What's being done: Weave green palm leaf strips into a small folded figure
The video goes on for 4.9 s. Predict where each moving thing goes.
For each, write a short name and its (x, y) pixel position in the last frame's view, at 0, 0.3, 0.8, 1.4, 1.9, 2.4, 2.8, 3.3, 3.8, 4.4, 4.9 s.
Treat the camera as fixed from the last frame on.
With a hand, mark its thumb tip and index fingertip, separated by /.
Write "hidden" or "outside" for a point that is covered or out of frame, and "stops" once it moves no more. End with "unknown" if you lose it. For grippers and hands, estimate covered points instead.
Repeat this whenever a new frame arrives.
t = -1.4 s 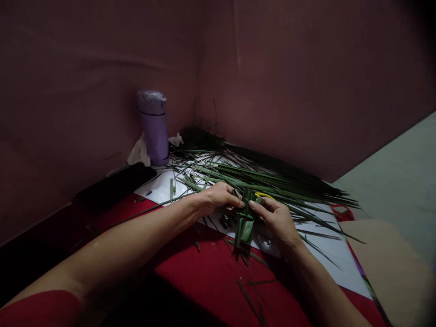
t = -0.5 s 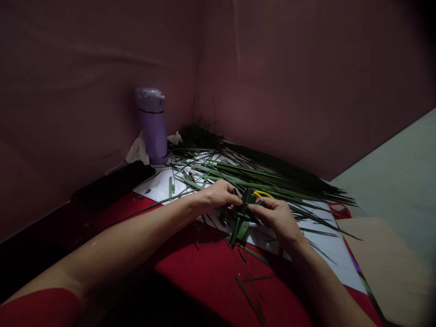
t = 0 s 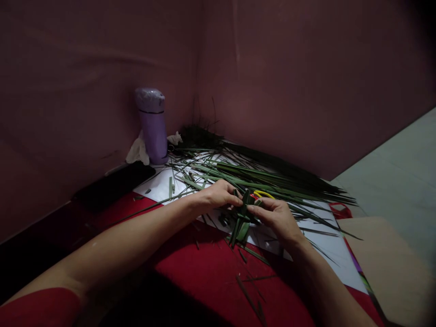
right hand: (249, 206)/(250, 213) (249, 207)/(248, 212) (249, 205)/(247, 204) (250, 208)/(248, 209) (249, 209)/(246, 205) (249, 208)/(248, 204) (249, 207)/(250, 204) (254, 203)/(263, 215) (252, 203)/(256, 210) (250, 205)/(251, 207) (248, 207)/(247, 207)

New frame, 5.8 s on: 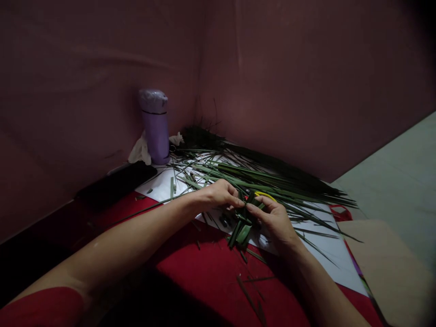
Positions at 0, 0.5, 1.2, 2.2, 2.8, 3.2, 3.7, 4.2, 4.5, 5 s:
left hand: (245, 206)/(234, 207) (247, 202)/(238, 203) (247, 202)/(237, 204) (246, 203)/(239, 202) (248, 204)/(243, 203) (248, 201)/(241, 204) (251, 196)/(238, 203) (249, 195)/(239, 201) (246, 199)/(239, 199) (248, 200)/(242, 202)

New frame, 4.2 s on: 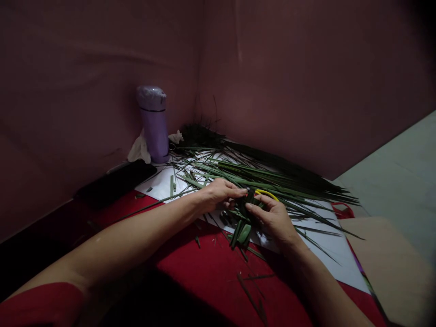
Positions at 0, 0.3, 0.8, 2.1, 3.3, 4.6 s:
woven green palm leaf figure: (245, 218) (248, 218) (244, 222) (244, 230) stops
left hand: (250, 193)/(239, 199) (246, 197)/(239, 197) (248, 198)/(242, 199) (250, 206)/(240, 206) (251, 209)/(240, 209) (243, 211)/(242, 203)
right hand: (247, 204)/(246, 202) (249, 203)/(251, 199) (247, 208)/(251, 207) (247, 215)/(244, 216) (245, 220)/(237, 219) (243, 216)/(239, 217)

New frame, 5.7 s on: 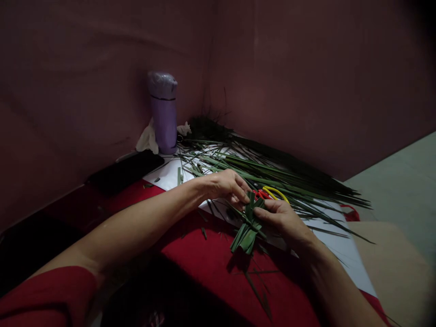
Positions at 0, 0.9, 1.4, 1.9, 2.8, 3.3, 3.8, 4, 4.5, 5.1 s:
woven green palm leaf figure: (249, 224) (250, 223) (252, 226) (251, 226) (249, 224) (249, 223) (249, 224) (248, 224) (250, 223) (254, 216)
left hand: (250, 203)/(253, 197) (250, 203)/(254, 197) (251, 204)/(253, 200) (251, 206)/(252, 201) (249, 205)/(253, 199) (251, 205)/(255, 199) (252, 206)/(255, 199) (250, 206)/(253, 200) (250, 206)/(252, 199) (247, 200)/(249, 188)
right hand: (253, 210)/(243, 208) (254, 208)/(247, 210) (255, 210)/(256, 218) (254, 210)/(254, 218) (253, 209)/(245, 209) (254, 208)/(244, 207) (253, 209)/(247, 210) (252, 210)/(246, 211) (253, 208)/(252, 208) (265, 201)/(276, 213)

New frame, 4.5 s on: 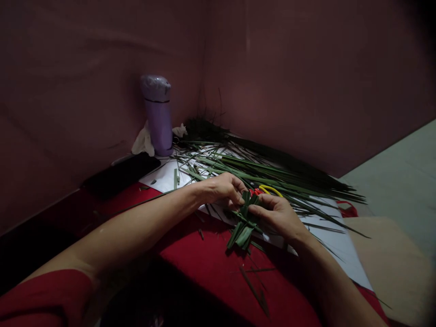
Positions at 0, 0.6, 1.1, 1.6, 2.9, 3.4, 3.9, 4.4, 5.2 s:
woven green palm leaf figure: (245, 222) (250, 214) (248, 212) (247, 214) (246, 218) (245, 220) stops
left hand: (245, 205)/(247, 198) (242, 199)/(244, 187) (244, 194)/(243, 193) (248, 196)/(244, 195) (250, 197)/(244, 197) (246, 199)/(245, 197) (247, 200)/(245, 194) (247, 199)/(245, 193) (252, 196)/(246, 198)
right hand: (249, 207)/(248, 207) (260, 199)/(271, 211) (261, 197)/(262, 207) (256, 200)/(260, 207) (250, 199)/(251, 204) stops

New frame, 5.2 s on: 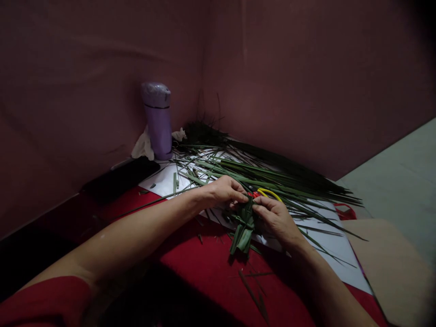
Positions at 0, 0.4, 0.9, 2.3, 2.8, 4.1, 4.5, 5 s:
woven green palm leaf figure: (245, 225) (244, 226) (243, 226) (255, 202) (259, 208) (256, 212) (257, 213) (244, 164)
left hand: (250, 201)/(245, 202) (251, 201)/(246, 203) (250, 199)/(245, 201) (247, 188)/(242, 183) (252, 194)/(247, 189) (250, 197)/(248, 194) (256, 193)/(248, 194) (236, 155)/(228, 153)
right hand: (251, 205)/(250, 211) (250, 204)/(252, 211) (249, 205)/(251, 210) (255, 195)/(257, 192) (255, 197)/(254, 196) (256, 196)/(252, 206) (257, 195)/(250, 203) (276, 190)/(249, 193)

